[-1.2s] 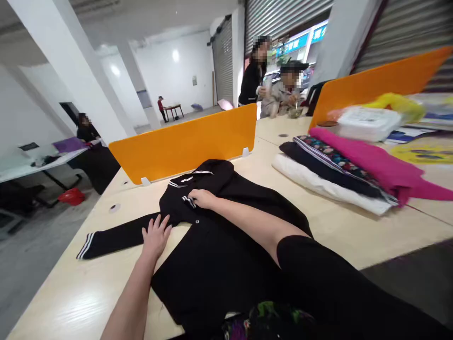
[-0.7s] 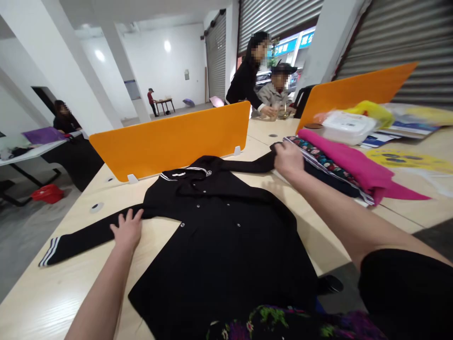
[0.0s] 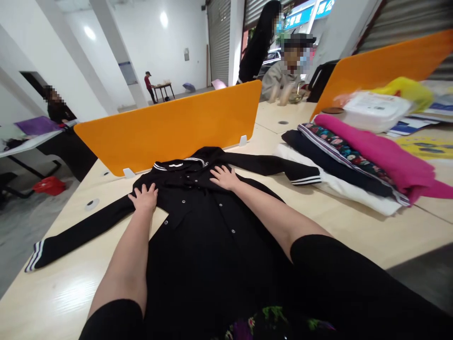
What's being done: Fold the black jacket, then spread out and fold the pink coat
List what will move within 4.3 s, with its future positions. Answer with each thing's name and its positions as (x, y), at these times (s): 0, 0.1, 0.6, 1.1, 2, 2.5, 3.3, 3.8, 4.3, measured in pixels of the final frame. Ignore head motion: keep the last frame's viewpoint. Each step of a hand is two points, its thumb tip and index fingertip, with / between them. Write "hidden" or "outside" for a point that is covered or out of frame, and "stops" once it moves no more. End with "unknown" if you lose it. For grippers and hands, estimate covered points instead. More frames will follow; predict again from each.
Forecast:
black jacket with white striped trim: (209, 222) (209, 222) (213, 235) (240, 257) (223, 222) (220, 233) (211, 264) (210, 267) (209, 270)
left hand: (157, 189)/(154, 184) (156, 189)/(151, 184) (144, 267)/(137, 272) (257, 331)/(252, 300) (160, 191)/(159, 190) unknown
right hand: (211, 179)/(211, 171) (209, 177)/(209, 170) (223, 180)/(218, 175) (235, 203)/(230, 199) (263, 290)/(239, 273) (261, 319)/(241, 289) (267, 325)/(260, 321) (267, 325)/(262, 312) (267, 306)/(259, 304)

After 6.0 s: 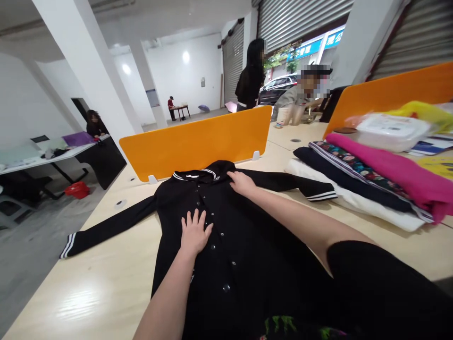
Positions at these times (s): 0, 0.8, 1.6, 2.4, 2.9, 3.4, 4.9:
left hand: (211, 225)/(205, 212) (212, 226)/(208, 219) (196, 204)/(198, 207) (211, 213)/(209, 203) (209, 211)/(210, 202) stops
right hand: (233, 184)/(228, 175) (204, 175)/(204, 165) (205, 200)/(204, 198) (204, 195)/(202, 189) (247, 220)/(245, 220) (263, 317)/(252, 286) outside

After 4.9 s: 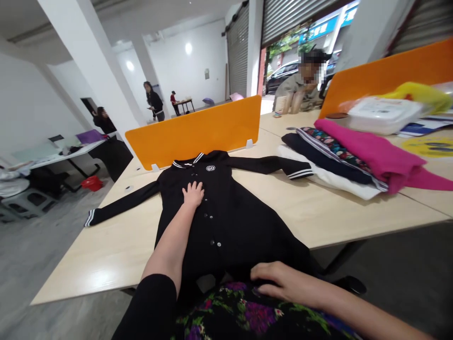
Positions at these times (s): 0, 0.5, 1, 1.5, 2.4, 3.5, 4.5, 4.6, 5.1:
left hand: (202, 190)/(201, 183) (221, 188)/(217, 180) (222, 188)/(217, 181) (223, 188)/(218, 181) (220, 195)/(219, 183) (215, 234)/(217, 228) (200, 222)/(202, 222) (203, 224)/(205, 225) (223, 243)/(220, 223)
right hand: (256, 284)/(249, 282) (285, 240)/(288, 236) (302, 250)/(304, 255) (298, 272)/(293, 274) (318, 237)/(318, 236) (228, 215)/(223, 204) (209, 212)/(209, 215) (209, 211)/(208, 217) (209, 205)/(206, 196)

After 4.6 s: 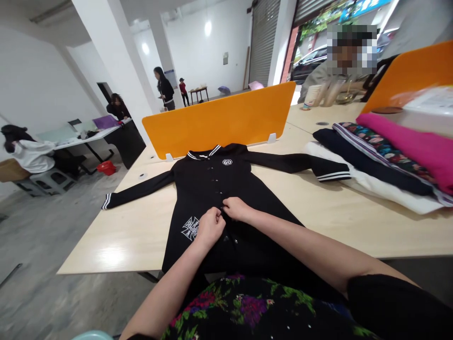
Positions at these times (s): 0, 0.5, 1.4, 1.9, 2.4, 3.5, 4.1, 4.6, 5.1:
left hand: (219, 218)/(222, 219) (240, 240)/(237, 219) (229, 189)/(227, 180) (230, 190)/(228, 181) (205, 167)/(201, 161) (196, 180)/(198, 179) (196, 181)/(193, 174) unknown
right hand: (225, 205)/(224, 211) (226, 199)/(222, 190) (318, 122)/(315, 118) (233, 158)/(228, 149) (224, 177)/(217, 174) (215, 172)/(217, 176) (204, 187)/(200, 180) unknown

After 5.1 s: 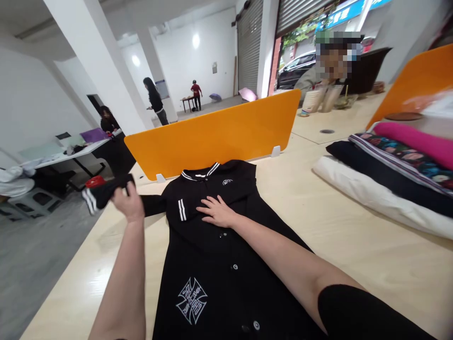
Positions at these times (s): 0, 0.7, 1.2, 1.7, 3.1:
left hand: (133, 181)/(130, 180) (191, 204)/(187, 194) (193, 205)/(187, 195) unknown
right hand: (201, 219)/(196, 210) (238, 183)/(240, 176) (224, 194)/(222, 198) (214, 203)/(215, 200) (243, 230)/(238, 213)

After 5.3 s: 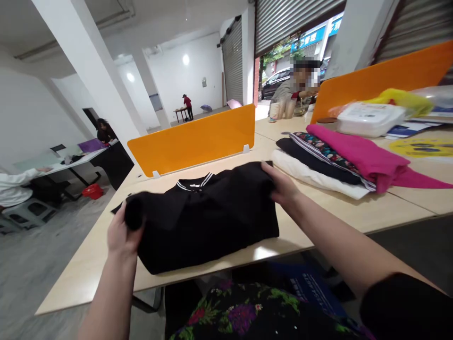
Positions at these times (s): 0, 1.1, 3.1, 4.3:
black jacket with white striped trim: (207, 219) (214, 208) (179, 245) (181, 243)
right hand: (261, 164)/(245, 169) (244, 186)/(246, 186) (186, 223)/(185, 216) (200, 221)/(201, 209)

